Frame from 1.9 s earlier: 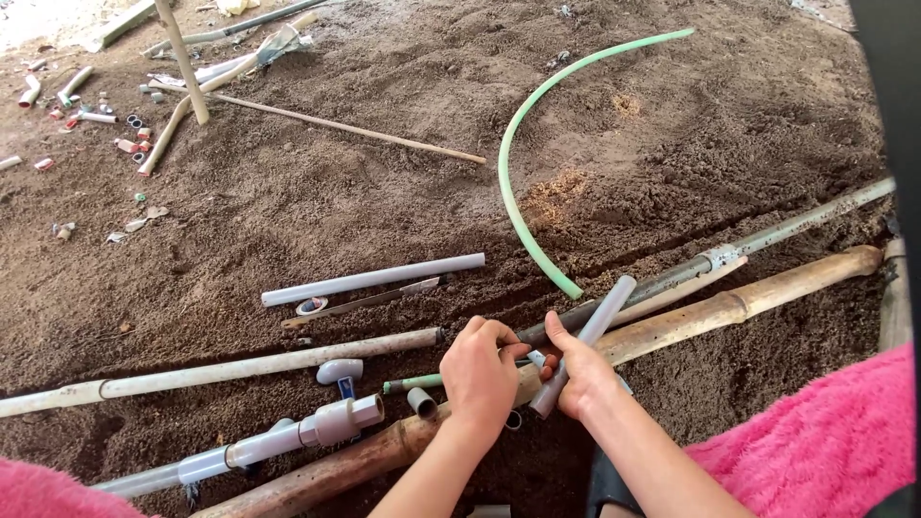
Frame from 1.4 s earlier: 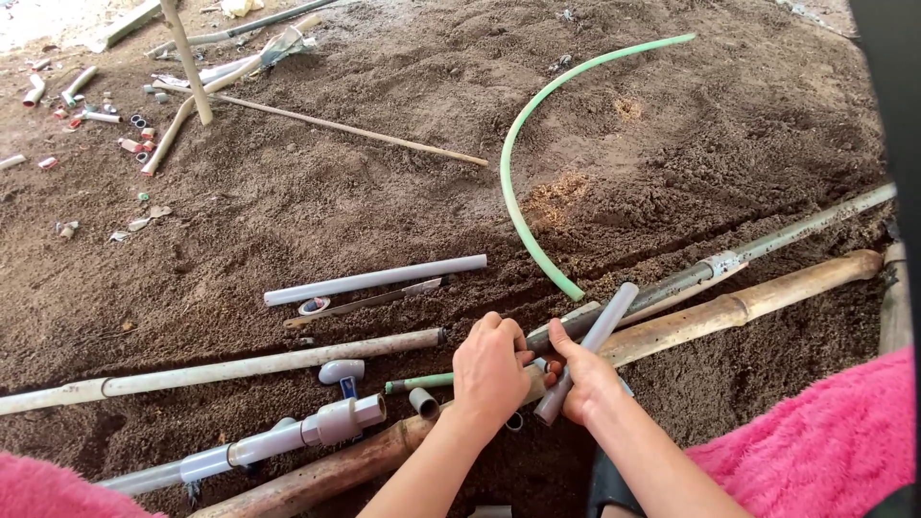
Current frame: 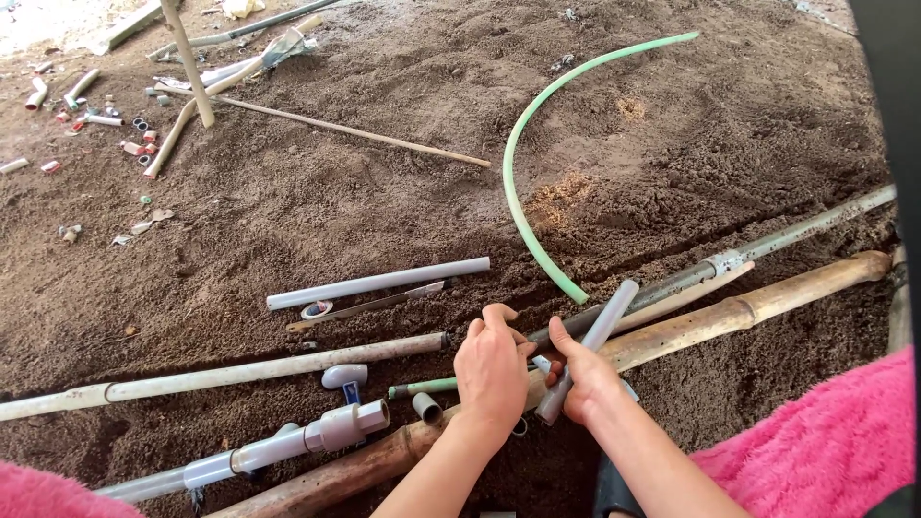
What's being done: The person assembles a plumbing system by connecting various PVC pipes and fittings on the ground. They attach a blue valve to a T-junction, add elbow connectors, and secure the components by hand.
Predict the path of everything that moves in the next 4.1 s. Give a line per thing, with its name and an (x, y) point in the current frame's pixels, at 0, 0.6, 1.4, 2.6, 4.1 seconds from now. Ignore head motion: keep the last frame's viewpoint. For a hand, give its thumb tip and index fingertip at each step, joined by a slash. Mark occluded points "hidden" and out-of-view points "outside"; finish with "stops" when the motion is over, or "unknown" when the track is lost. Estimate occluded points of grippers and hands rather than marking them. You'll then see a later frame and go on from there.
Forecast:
left hand: (523, 348)/(511, 319) (530, 354)/(522, 344) (544, 351)/(521, 341) (520, 332)/(544, 364) (507, 327)/(538, 359)

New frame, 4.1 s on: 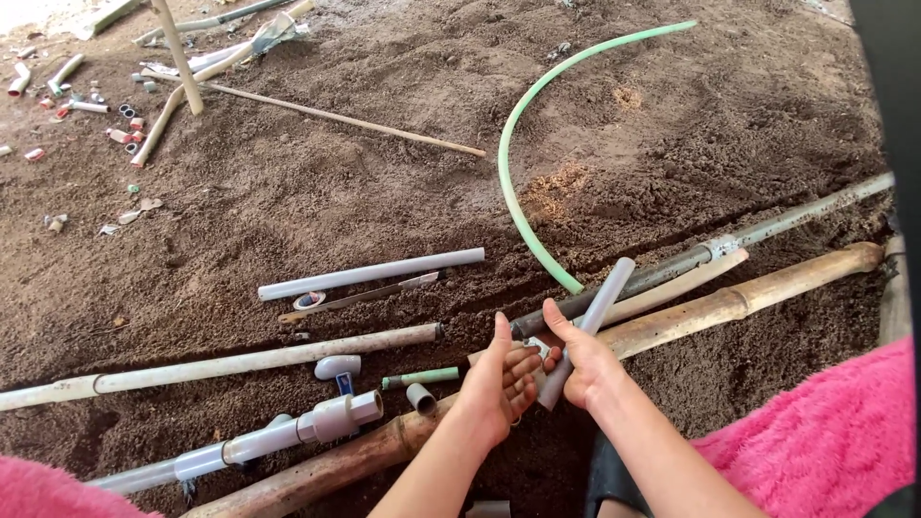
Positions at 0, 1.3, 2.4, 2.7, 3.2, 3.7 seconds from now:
left hand: (502, 320)/(534, 352) (523, 345)/(525, 347) (502, 326)/(499, 322) (531, 324)/(511, 324) (530, 325)/(512, 329) (522, 356)/(515, 348)
right hand: (550, 304)/(547, 332) (549, 305)/(550, 333) (559, 282)/(559, 311) (556, 286)/(559, 316) (552, 290)/(560, 321) (549, 317)/(547, 334)

